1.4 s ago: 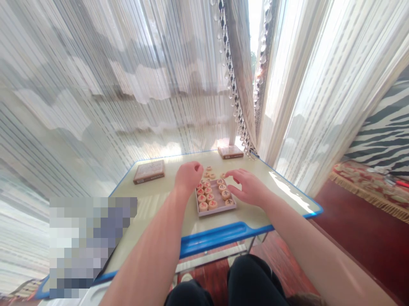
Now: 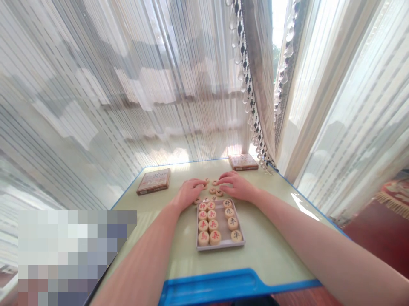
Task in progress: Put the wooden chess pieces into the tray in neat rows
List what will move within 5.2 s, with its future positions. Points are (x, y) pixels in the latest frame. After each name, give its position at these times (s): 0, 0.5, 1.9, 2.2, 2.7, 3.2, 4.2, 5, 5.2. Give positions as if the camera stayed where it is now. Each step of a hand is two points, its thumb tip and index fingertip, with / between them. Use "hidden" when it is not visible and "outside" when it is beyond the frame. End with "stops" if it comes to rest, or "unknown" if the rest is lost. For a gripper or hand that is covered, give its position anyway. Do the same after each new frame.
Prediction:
round wooden chess piece with black character: hidden hidden (213, 185) (214, 188) (215, 183) (230, 209) (239, 233) (239, 239) (240, 235)
left hand: (203, 185)/(207, 184) (199, 185)/(206, 179) (213, 186)/(212, 180) (214, 183)/(215, 185) (215, 186)/(214, 181) (198, 172)/(201, 168) (201, 211)/(200, 201) (196, 207)/(193, 195) (196, 205)/(193, 191)
right hand: (220, 188)/(215, 186) (221, 187)/(216, 188) (215, 188)/(211, 185) (217, 187)/(213, 185) (216, 188)/(212, 181) (229, 217)/(222, 207) (239, 239)/(235, 229) (242, 249)/(233, 236) (241, 247)/(233, 233)

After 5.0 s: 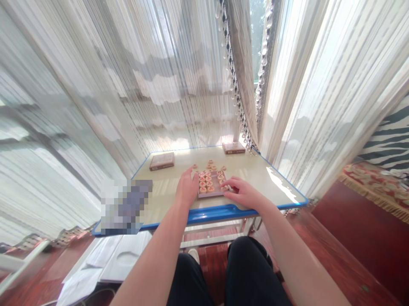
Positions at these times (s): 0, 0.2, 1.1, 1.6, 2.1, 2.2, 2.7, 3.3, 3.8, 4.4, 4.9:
round wooden chess piece with black character: hidden hidden hidden (224, 166) (229, 164) (229, 166) (213, 171) stops
left hand: (196, 173)/(193, 168) (196, 171)/(193, 164) (182, 156)/(187, 153) (193, 162)/(197, 159) (195, 163)/(200, 160) (196, 163)/(201, 161) (197, 163)/(202, 161) (195, 163)/(202, 160) (195, 163)/(201, 160) (197, 163)/(202, 160) (194, 166)/(200, 163)
right hand: (226, 193)/(221, 188) (226, 193)/(221, 186) (228, 169)/(223, 169) (226, 170)/(221, 165) (227, 169)/(224, 165) (227, 169)/(226, 167) (212, 175)/(212, 172) (213, 174)/(213, 172) (213, 176)/(212, 175) stops

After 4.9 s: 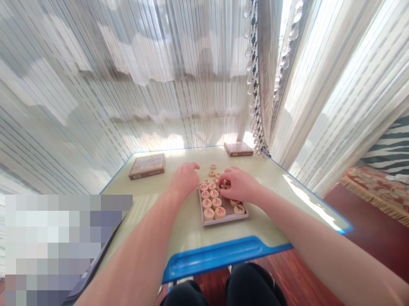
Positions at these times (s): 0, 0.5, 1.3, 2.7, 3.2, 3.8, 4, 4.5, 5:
round wooden chess piece with black character: hidden (196, 180) (195, 177) (216, 173) (220, 177) (219, 182) (219, 179) (217, 173) (218, 172)
left hand: (193, 174)/(200, 169) (191, 178)/(197, 175) (197, 183)/(197, 176) (220, 178)/(215, 167) (214, 170)/(209, 163) (214, 170)/(210, 163) (214, 172)/(210, 164) (219, 176)/(215, 168) (219, 173)/(215, 166)
right hand: (222, 189)/(221, 188) (223, 184)/(222, 184) (220, 188)/(219, 187) (218, 179)/(215, 172) (222, 179)/(220, 178) (220, 187)/(219, 188) (220, 183)/(220, 182) (218, 176)/(217, 173) (219, 176)/(219, 173)

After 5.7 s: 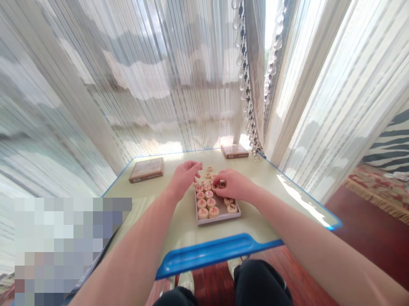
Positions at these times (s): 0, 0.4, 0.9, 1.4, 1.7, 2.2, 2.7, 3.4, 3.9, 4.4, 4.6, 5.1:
left hand: (203, 163)/(202, 168) (206, 166)/(205, 170) (198, 161)/(200, 168) (202, 170)/(202, 172) (208, 184)/(211, 184) (209, 183)/(209, 184) (205, 176)/(205, 177) (194, 179)/(202, 179) (198, 180)/(205, 182) (193, 181)/(203, 182) (191, 180)/(200, 177) (193, 178)/(201, 174)
right hand: (215, 189)/(214, 187) (215, 189)/(213, 184) (216, 185)/(216, 183) (216, 189)/(214, 187) (222, 184)/(215, 182) (220, 185)/(213, 178) (222, 180)/(217, 174) (219, 174)/(214, 179) (223, 171)/(220, 177) (229, 174)/(228, 176) (226, 175)/(224, 175) (224, 176)/(221, 176)

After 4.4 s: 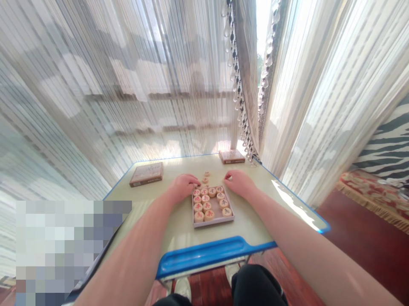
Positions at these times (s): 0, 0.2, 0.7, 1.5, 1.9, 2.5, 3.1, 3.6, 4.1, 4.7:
round wooden chess piece with black character: hidden hidden hidden (220, 180) (208, 175) (214, 176) (215, 180) (213, 200) stops
left hand: (191, 185)/(200, 186) (190, 184)/(198, 181) (191, 183)/(199, 178) (197, 182)/(198, 182) (193, 177)/(196, 175) (192, 180)/(198, 180) (188, 180)/(195, 178) (190, 181)/(195, 179) (192, 182)/(196, 180) (194, 182)/(196, 182)
right hand: (226, 179)/(225, 181) (223, 180)/(221, 180) (221, 181)/(218, 180) (222, 180)/(220, 176) (211, 175)/(206, 173) (213, 178)/(211, 175) (215, 183)/(213, 179) (215, 207)/(214, 201) (216, 208)/(219, 204) (216, 203)/(217, 202)

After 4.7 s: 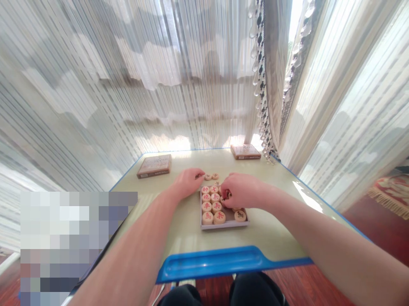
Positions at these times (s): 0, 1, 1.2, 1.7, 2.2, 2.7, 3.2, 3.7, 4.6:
round wooden chess piece with black character: hidden (231, 176) (232, 176) (233, 174) (231, 173) (233, 173) (219, 193) (223, 195) (224, 197)
left hand: (202, 178)/(205, 177) (202, 178)/(208, 177) (204, 180)/(208, 178) (201, 178)/(205, 177) (199, 180)/(203, 169) (198, 175)/(199, 172) (199, 176)/(200, 168) (199, 177)/(202, 171) (200, 177)/(202, 172)
right hand: (226, 202)/(228, 201) (235, 176)/(230, 175) (238, 178)/(234, 176) (236, 181)/(231, 175) (232, 176)/(227, 173) (233, 174)/(230, 172) (224, 200)/(218, 195) (226, 200)/(225, 200) (234, 188)/(231, 186)

